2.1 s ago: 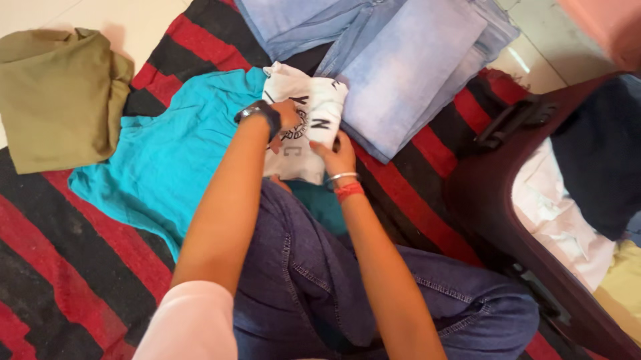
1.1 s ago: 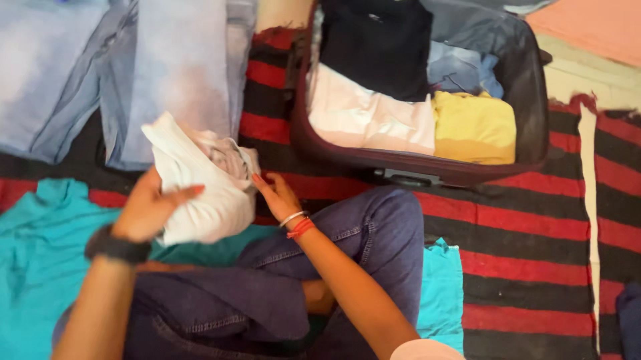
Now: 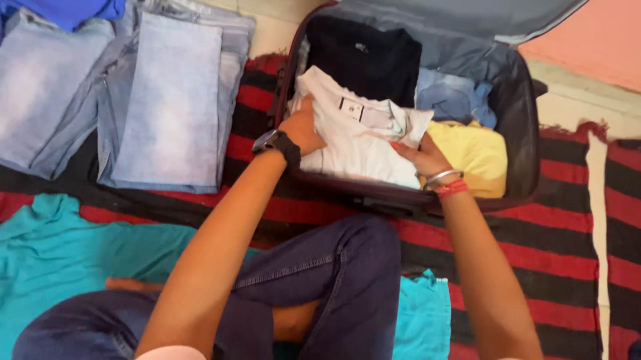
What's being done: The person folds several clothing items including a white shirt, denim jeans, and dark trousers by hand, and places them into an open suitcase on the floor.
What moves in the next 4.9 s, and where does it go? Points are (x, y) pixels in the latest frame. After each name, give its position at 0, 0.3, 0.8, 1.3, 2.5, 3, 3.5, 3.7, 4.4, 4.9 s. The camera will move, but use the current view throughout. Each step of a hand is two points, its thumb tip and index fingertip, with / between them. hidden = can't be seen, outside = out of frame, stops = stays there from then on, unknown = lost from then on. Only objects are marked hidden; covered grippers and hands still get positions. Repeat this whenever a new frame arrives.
white printed T-shirt: (361, 135) (358, 137) (352, 145) (356, 135) (353, 145) stops
light faded blue jeans: (120, 90) (120, 90) (120, 90) (120, 90) (120, 90) (120, 90) (123, 114) (121, 110) (120, 100) (106, 118)
left hand: (318, 136)/(309, 98) (306, 129)/(308, 108) (325, 160)/(329, 117) (323, 160)/(327, 127) (202, 200)/(198, 171) (212, 207)/(212, 192) (82, 184)/(57, 178) (70, 175)/(44, 170) (46, 158)/(42, 168) (48, 190)/(33, 196)
right hand: (396, 144)/(399, 126) (394, 159)/(397, 140) (368, 188)/(366, 142) (370, 176)/(369, 137) (240, 242)/(238, 225) (239, 187)/(233, 188) (243, 189)/(235, 193) (241, 188)/(233, 194) (234, 185)/(227, 191) (264, 183)/(254, 178)

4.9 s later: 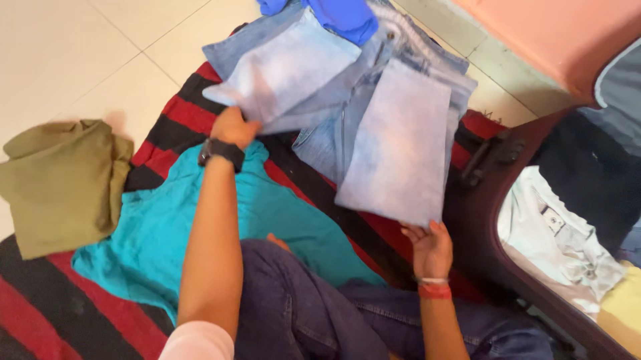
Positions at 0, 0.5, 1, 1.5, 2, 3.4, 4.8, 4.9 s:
light faded blue jeans: (356, 100) (352, 161) (336, 162) (346, 160) (343, 167) (324, 148) (285, 133) (286, 131)
left hand: (257, 122)/(243, 119) (282, 193)/(261, 183) (260, 194)/(251, 194) (246, 187)/(251, 184) (263, 190)/(241, 169) (294, 205)/(311, 182) (228, 193)/(215, 195) (228, 187)/(215, 191)
right hand: (432, 223)/(422, 211) (439, 274)/(443, 258) (399, 260)/(418, 247) (407, 258)/(409, 248) (409, 259)/(408, 246) (407, 134)/(441, 119) (305, 209)/(289, 181) (303, 212)/(290, 180)

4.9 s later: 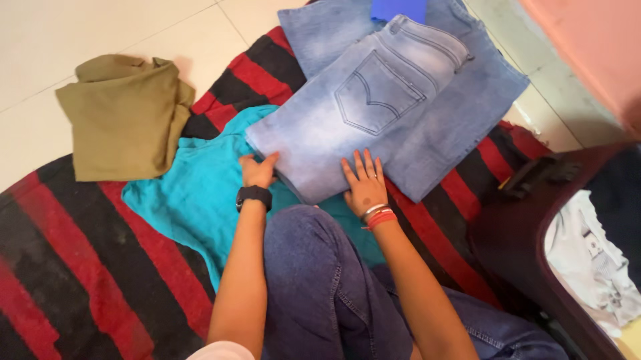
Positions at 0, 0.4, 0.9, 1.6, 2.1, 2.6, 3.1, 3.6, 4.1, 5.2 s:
light faded blue jeans: (359, 110) (371, 105) (373, 116) (395, 133) (382, 130) (387, 132) (387, 132) (376, 144) (373, 155) (392, 159)
left hand: (277, 156)/(261, 157) (301, 144)/(299, 138) (322, 167)/(314, 141) (380, 136)/(374, 124) (347, 134)/(331, 110) (350, 133)/(339, 110) (346, 142)/(337, 127) (341, 145)/(322, 138) (333, 146)/(325, 145) (355, 136)/(366, 143)
right hand: (348, 193)/(344, 160) (330, 200)/(352, 159) (389, 202)/(376, 175) (417, 196)/(420, 192) (409, 182)/(415, 182) (402, 182)/(417, 182) (417, 177)/(429, 175) (413, 183)/(423, 189) (389, 238)/(420, 196) (443, 197)/(445, 188)

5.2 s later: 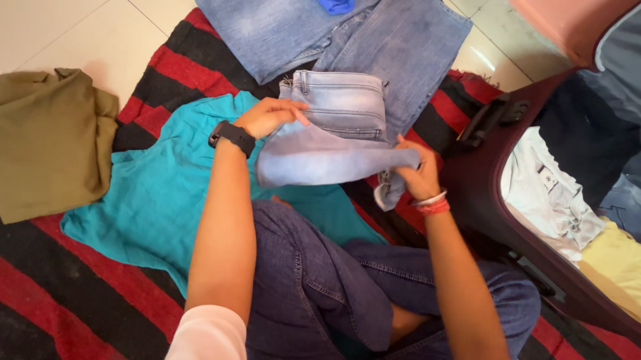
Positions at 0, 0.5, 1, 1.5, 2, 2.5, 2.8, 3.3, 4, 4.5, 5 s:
light faded blue jeans: (335, 135) (347, 101) (354, 100) (336, 153) (333, 150) (331, 154) (342, 140) (357, 115) (363, 117) (363, 113) (359, 109)
left hand: (291, 119)/(305, 124) (312, 101)/(298, 74) (312, 102)/(296, 72) (264, 178)/(289, 156) (304, 159)/(295, 133) (299, 132)/(265, 129) (307, 115)/(291, 112) (326, 111)/(311, 85) (314, 118)/(291, 120) (315, 114)/(298, 118) (310, 110)/(307, 86)
right hand: (394, 162)/(395, 153) (406, 80)/(403, 82) (382, 130)/(393, 109) (386, 192)/(381, 165) (372, 184)/(388, 172) (367, 142)/(386, 139) (385, 135)/(400, 128) (384, 163)/(403, 157) (392, 168)/(404, 164) (365, 199)/(395, 162) (379, 189)/(382, 167)

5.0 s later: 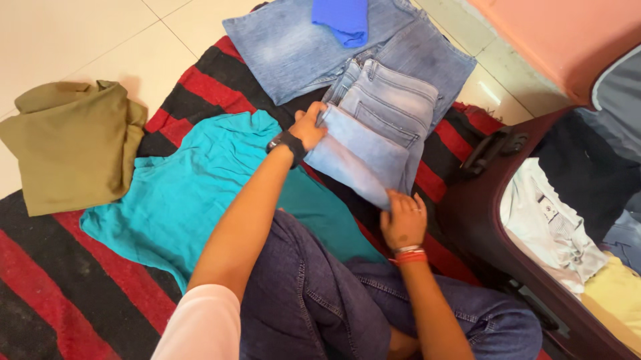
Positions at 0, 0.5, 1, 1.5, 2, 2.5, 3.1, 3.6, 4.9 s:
light faded blue jeans: (373, 132) (383, 165) (395, 143) (398, 133) (387, 126) (381, 135) (381, 140) (365, 182) (397, 171)
left hand: (327, 130)/(325, 107) (334, 149)/(346, 148) (345, 148)/(339, 114) (359, 109)/(345, 105) (347, 97)/(349, 92) (355, 105)/(330, 102) (358, 112)/(328, 112) (345, 143)/(313, 159) (348, 132)/(345, 124)
right hand: (387, 210)/(391, 189) (425, 222)/(426, 207) (448, 139)/(463, 138) (428, 173)/(465, 160) (442, 146)/(438, 155) (439, 148)/(435, 160) (435, 159)/(429, 169) (419, 193)/(413, 204) (468, 212)/(477, 191)

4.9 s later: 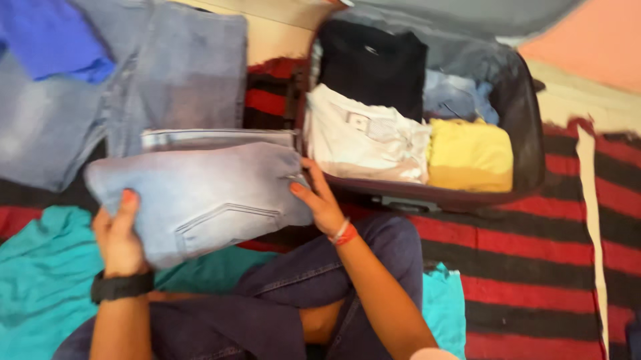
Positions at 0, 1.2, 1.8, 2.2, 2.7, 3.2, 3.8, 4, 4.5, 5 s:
light faded blue jeans: (205, 195) (377, 135) (485, 94) (480, 98) (480, 94) (469, 90) (461, 91) (463, 91) (462, 98) (483, 88)
left hand: (125, 195)/(126, 184) (237, 225)/(247, 204) (263, 221)/(268, 213) (269, 227)/(273, 220) (268, 231)/(271, 223) (272, 238)/(273, 230) (269, 243)/(269, 234) (268, 244)/(268, 234) (269, 246)/(266, 236) (270, 250)/(262, 234)
right hand: (292, 186)/(293, 160) (407, 155)/(396, 138) (497, 94)/(485, 85) (489, 99)/(473, 95) (488, 118)/(527, 115) (446, 96)/(492, 84) (396, 104)/(402, 84) (400, 105)/(402, 87) (400, 108)/(403, 85) (421, 103)/(426, 74)

